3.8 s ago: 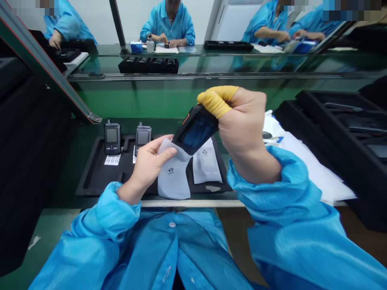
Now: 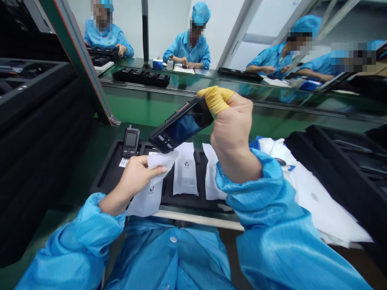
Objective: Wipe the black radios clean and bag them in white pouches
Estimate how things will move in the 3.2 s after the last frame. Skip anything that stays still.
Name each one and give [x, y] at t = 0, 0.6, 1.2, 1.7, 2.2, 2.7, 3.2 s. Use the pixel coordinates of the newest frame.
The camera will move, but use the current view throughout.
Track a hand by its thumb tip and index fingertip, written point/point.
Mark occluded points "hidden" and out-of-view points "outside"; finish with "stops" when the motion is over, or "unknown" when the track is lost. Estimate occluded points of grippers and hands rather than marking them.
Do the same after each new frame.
black radio: [181, 126] [189, 136] [178, 150] [186, 143] [206, 139] [198, 146] [210, 135]
white pouch: [151, 187] [150, 189] [156, 185] [162, 181] [175, 179] [177, 174] [186, 161]
left hand: [168, 169]/[163, 166] [169, 173]/[166, 169] [175, 163]/[169, 161] [175, 155]/[169, 153] [181, 155]/[177, 153] [178, 149]/[176, 156] [184, 137]/[184, 134]
right hand: [207, 85]/[193, 94] [208, 97]/[199, 105] [178, 121]/[178, 126] [189, 113]/[186, 118] [206, 107]/[201, 115] [198, 112]/[195, 120] [208, 107]/[202, 114]

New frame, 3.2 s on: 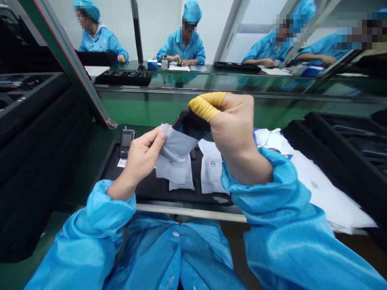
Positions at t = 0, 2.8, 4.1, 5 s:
white pouch: [174, 155] [150, 169] stops
black radio: [126, 143] [126, 143] [130, 128] [141, 124]
white pouch: hidden [343, 165] [120, 175] [131, 176]
left hand: [168, 133]/[172, 131] [180, 157]/[171, 148] [113, 154]/[118, 161] [134, 158]/[134, 162]
right hand: [186, 103]/[184, 111] [345, 148]/[347, 146] [129, 105]/[132, 110] [160, 82]/[149, 91]

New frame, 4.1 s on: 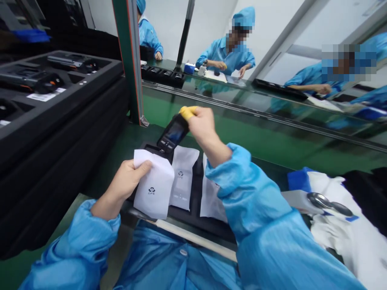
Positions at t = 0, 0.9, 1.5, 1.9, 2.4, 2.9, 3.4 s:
black radio: [174, 135] [241, 154] [230, 179] hidden hidden hidden hidden
white pouch: [153, 185] [173, 195] [188, 200] [196, 173] [152, 161] [146, 162] [160, 163]
left hand: [155, 162]/[154, 168] [190, 180]/[179, 180] [211, 174]/[200, 171] [204, 149]/[204, 142] [151, 111]/[147, 109] [136, 151]/[130, 143] [156, 170]/[151, 159]
right hand: [180, 109]/[178, 114] [291, 104]/[246, 107] [214, 139]/[207, 146] [218, 150]/[218, 121] [145, 163]/[154, 159] [140, 159]/[150, 161] [284, 163]/[277, 144]

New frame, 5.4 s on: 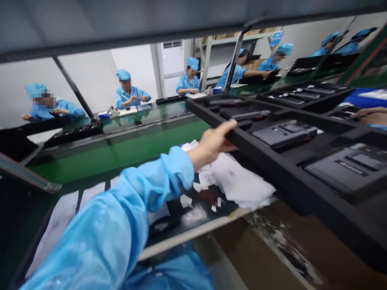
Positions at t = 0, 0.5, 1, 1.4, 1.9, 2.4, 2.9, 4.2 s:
black foam tray: [290, 145] [99, 196] [94, 216] [90, 214] stops
black radio: [284, 133] [284, 133] [284, 133] [284, 133] [143, 209] [133, 202] [140, 201] [108, 205]
black radio: [351, 169] [351, 169] [351, 169] [351, 169] [154, 199] [147, 201] [144, 204] [156, 193]
left hand: [230, 120]/[236, 128] [53, 199]/[52, 197] [58, 258]/[60, 274] [93, 232]/[94, 220] [128, 216]/[123, 189] [118, 203]/[114, 188] [123, 207]/[120, 191] [100, 195]/[103, 196]

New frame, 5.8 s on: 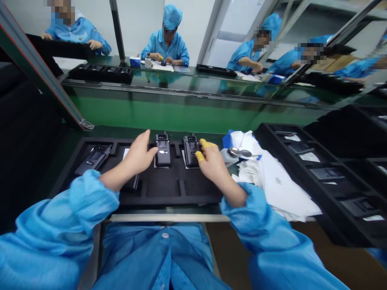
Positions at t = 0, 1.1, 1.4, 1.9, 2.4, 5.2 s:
black radio: [93, 160] [93, 156] [88, 157] [88, 158] [98, 167] hidden
black radio: [131, 180] [131, 180] [128, 172] [120, 174] [141, 164] [129, 145]
left hand: [151, 148]/[149, 131] [96, 165]/[95, 156] [95, 169]/[92, 157] [94, 170]/[90, 156] [101, 175]/[78, 156] [179, 160]/[175, 145]
right hand: [198, 153]/[198, 141] [125, 188]/[136, 165] [117, 191]/[131, 167] [107, 191]/[116, 163] [128, 177]/[134, 161] [267, 185]/[262, 176]

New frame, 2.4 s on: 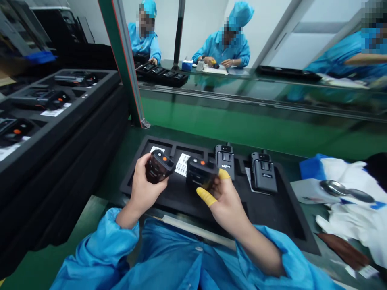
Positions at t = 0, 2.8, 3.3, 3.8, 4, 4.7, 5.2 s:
black radio: [160, 166] hidden hidden [148, 145] stops
black radio: [202, 173] [185, 150] stops
small white wiping cloth: hidden [334, 235] [321, 227] outside outside [362, 246] [344, 237]
left hand: [165, 176]/[150, 154] [257, 182]/[245, 162] [304, 183]/[287, 150] [346, 223]/[332, 219] [367, 233]/[347, 230] [339, 238]/[321, 234] [309, 217]/[296, 211]
right hand: [196, 187]/[201, 171] outside [315, 235]/[305, 229] outside/[370, 230] [377, 234]/[349, 219] [345, 236]/[334, 230] [361, 237]/[331, 223]

